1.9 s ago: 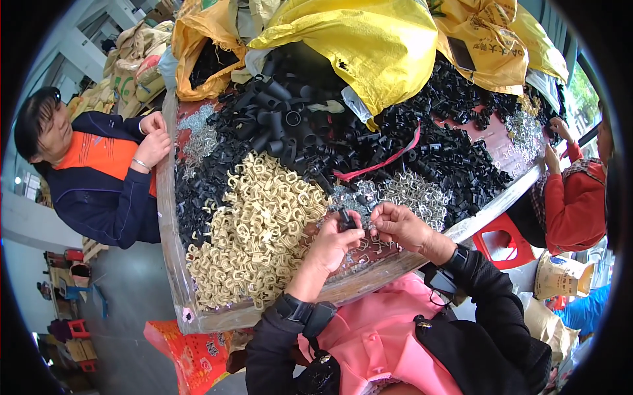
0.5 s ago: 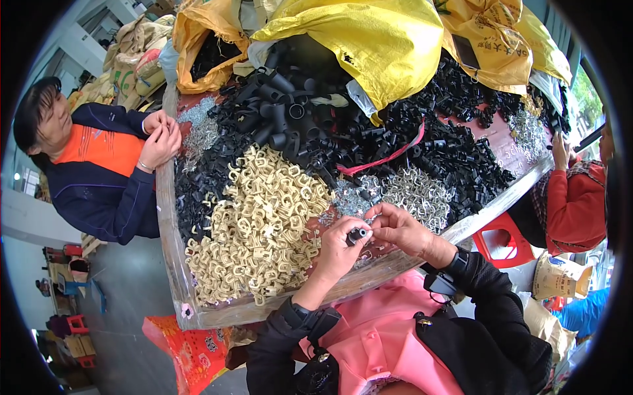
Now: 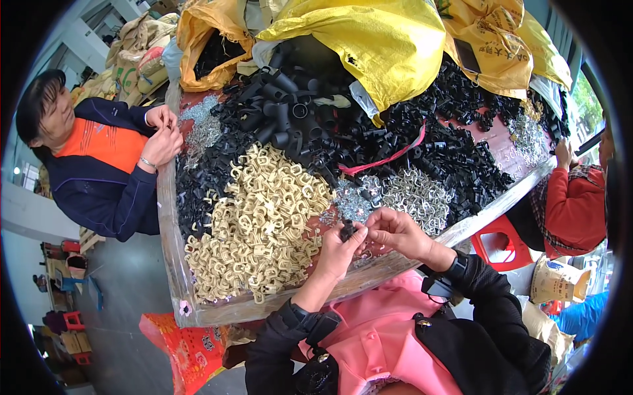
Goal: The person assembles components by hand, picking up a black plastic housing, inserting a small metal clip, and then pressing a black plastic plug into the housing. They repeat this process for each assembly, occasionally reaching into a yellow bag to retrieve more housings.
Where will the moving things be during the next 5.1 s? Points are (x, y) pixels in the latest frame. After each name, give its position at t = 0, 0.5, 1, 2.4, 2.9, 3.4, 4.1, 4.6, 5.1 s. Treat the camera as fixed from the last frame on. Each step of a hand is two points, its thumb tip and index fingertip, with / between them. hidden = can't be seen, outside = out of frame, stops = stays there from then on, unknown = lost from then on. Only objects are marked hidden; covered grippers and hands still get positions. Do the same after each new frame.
small black plastic plug: (347, 231) (359, 230) (366, 240) (366, 229) (359, 229) (366, 235) (364, 239) (325, 237) (320, 229)
left hand: (365, 230)/(365, 231) (354, 229)/(367, 224) (358, 241)/(369, 232) (356, 235)/(367, 229) (349, 235)/(361, 229) (355, 242)/(363, 234) (356, 246)/(365, 240) (324, 249)/(331, 241) (311, 240)/(317, 232)
right hand: (373, 234)/(369, 228) (375, 239)/(376, 233) (373, 249)/(372, 243) (382, 226)/(386, 243) (381, 230)/(379, 238) (378, 231)/(376, 236) (372, 247)/(375, 244) (348, 231)/(346, 226) (337, 231)/(336, 230)

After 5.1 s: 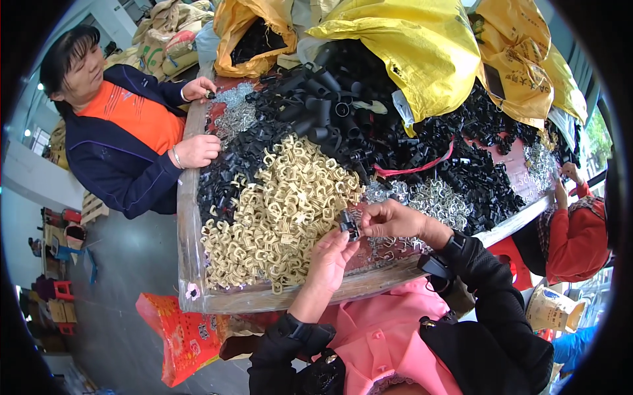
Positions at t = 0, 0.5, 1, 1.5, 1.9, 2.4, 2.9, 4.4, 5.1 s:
small black plastic plug: (349, 225) (356, 231) (335, 237) (356, 239) (367, 241) (368, 242) (355, 232) (382, 243) (342, 184)
beige plastic clip: hidden hidden hidden hidden (374, 245) (370, 248) (364, 233) hidden (348, 183)
left hand: (340, 234)/(345, 228) (347, 240)/(356, 234) (327, 247)/(333, 241) (350, 250)/(354, 239) (358, 251)/(363, 241) (360, 249)/(365, 242) (365, 235)/(363, 225) (376, 246)/(382, 240) (356, 187)/(354, 183)
right hand: (366, 229)/(365, 227) (377, 238)/(373, 235) (354, 231)/(353, 225) (370, 235)/(368, 236) (383, 242)/(379, 245) (380, 240)/(380, 242) (391, 204)/(394, 199) (385, 256)/(385, 233) (370, 120)/(373, 111)

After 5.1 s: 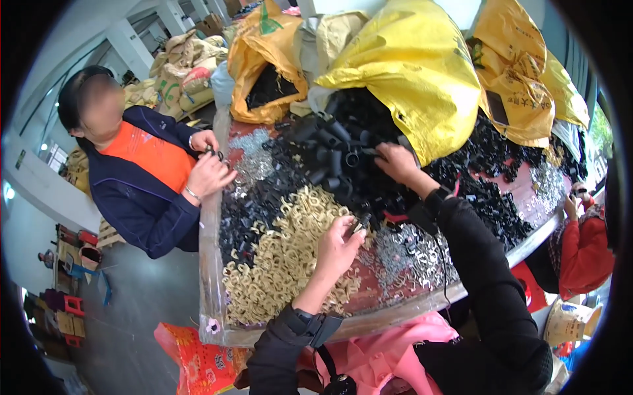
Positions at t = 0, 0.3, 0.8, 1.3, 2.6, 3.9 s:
small black plastic plug: (352, 230) (353, 215) (362, 238) (380, 257) hidden hidden
beige plastic clip: (358, 229) (352, 220) (366, 244) hidden hidden hidden
black cylindrical housing: hidden hidden (396, 218) (392, 267) (394, 283) hidden
left hand: (364, 232)/(364, 229) (352, 218)/(352, 214) (360, 240)/(362, 232) (371, 261)/(374, 252) (377, 270)/(380, 262) (410, 278)/(407, 260)
right hand: (378, 165)/(380, 156) (371, 180)/(368, 165) (404, 204)/(393, 209) (396, 236)/(379, 257) (402, 264)/(375, 253) (461, 299)/(449, 291)

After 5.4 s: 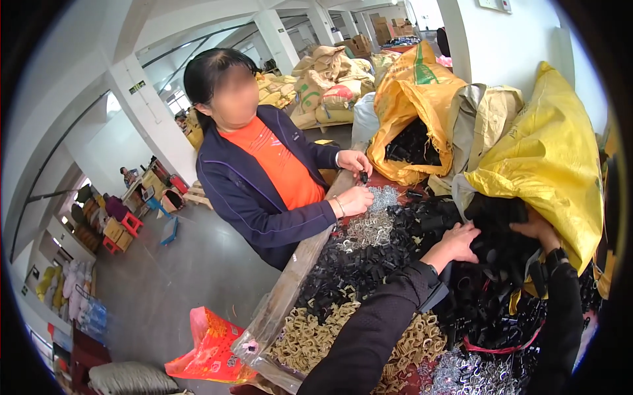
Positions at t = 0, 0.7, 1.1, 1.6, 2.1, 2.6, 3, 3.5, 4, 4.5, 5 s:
large yellow woven sack: (544, 163) (544, 163) (544, 163) (547, 175) (540, 179) stops
white plastic sack liner: (461, 193) (461, 193) (461, 193) (499, 203) (495, 228) (495, 221) (505, 223) stops
left hand: (470, 259)/(475, 227) (469, 247)/(472, 219) (462, 259)/(470, 228) (448, 280)/(462, 250) (448, 282)/(463, 250) (503, 241)/(518, 211) (499, 246)/(510, 207) (471, 273)/(484, 248) (445, 291)/(456, 270) (457, 342)/(466, 326) (490, 344)/(492, 336)
right hand: (510, 225)/(519, 198) (523, 201)/(524, 185) (489, 238)/(503, 218) (528, 222)/(528, 210) (505, 281)/(501, 271) (465, 323)/(462, 321) (518, 197)/(515, 181) (501, 228)/(499, 208) (476, 274)/(486, 259) (535, 315)/(542, 305) (511, 366)/(523, 351)

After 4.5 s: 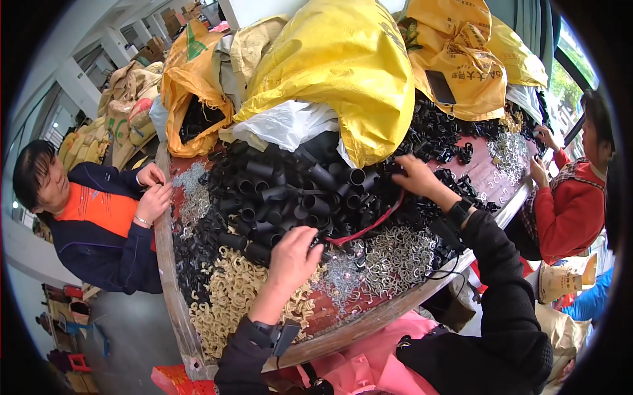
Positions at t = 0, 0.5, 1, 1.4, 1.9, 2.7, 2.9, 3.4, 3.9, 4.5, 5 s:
small black plastic plug: hidden hidden (306, 285) (319, 310) (331, 299) (332, 263) (328, 234) (318, 158) (308, 92) (301, 96) (305, 86)
red plastic strap: (374, 225) (391, 223) (385, 234) (386, 237) (396, 230) (387, 229) (369, 265) (373, 261) (388, 218) (411, 157) (408, 151)
white plastic sack liner: (289, 123) (289, 123) (289, 123) (289, 123) (289, 123) (289, 123) (289, 123) (282, 129) (250, 100) (250, 92) (246, 95)
left hand: (316, 244)/(312, 227) (364, 224)/(358, 217) (306, 281)/(303, 278) (315, 305)/(315, 303) (323, 296)/(327, 291) (345, 255)/(336, 235) (346, 194)/(334, 179) (353, 150)/(353, 154) (307, 76)/(307, 81) (301, 78)/(302, 83) (304, 71)/(304, 76)
right hand: (393, 175)/(395, 164) (402, 227)/(402, 209) (387, 285)/(380, 277) (396, 241)/(393, 236) (435, 230)/(440, 235) (464, 307)/(459, 309) (417, 341)/(415, 342) (419, 328)/(412, 330) (461, 268)/(455, 269) (481, 145)/(481, 144) (318, 159)/(317, 150)

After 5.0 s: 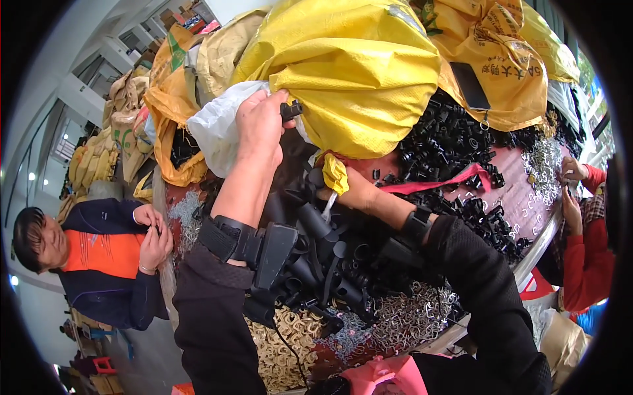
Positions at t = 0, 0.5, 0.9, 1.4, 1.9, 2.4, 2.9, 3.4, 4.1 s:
small black plastic plug: (290, 111) (294, 112) (295, 116) (296, 122) (297, 119) (286, 119) (315, 132) (292, 107) (302, 141)
red plastic strap: (435, 184) (435, 184) (434, 184) (418, 185) (418, 185) (462, 172) (377, 184) (352, 161) (356, 181)
large yellow woven sack: (348, 74) (344, 78) (345, 77) (343, 85) (345, 83) (340, 85) (340, 76) (341, 83) (334, 88)
white plastic sack liner: (220, 126) (223, 126) (224, 127) (226, 128) (227, 124) (221, 127) (247, 169) (285, 161) (288, 180)
left hand: (285, 88)/(286, 95) (287, 90)/(288, 100) (290, 97)/(288, 106) (291, 101)/(292, 110) (293, 102)/(295, 110) (288, 102)/(290, 108) (311, 112)/(312, 125) (287, 84)/(286, 93) (298, 116)/(301, 127)
right hand: (320, 196)/(319, 181) (313, 196)/(313, 185) (320, 168)/(321, 174) (371, 192)/(373, 193) (483, 213)/(476, 213) (578, 232)/(565, 227) (401, 218)/(401, 211) (353, 164)/(349, 149) (356, 152)/(339, 164)

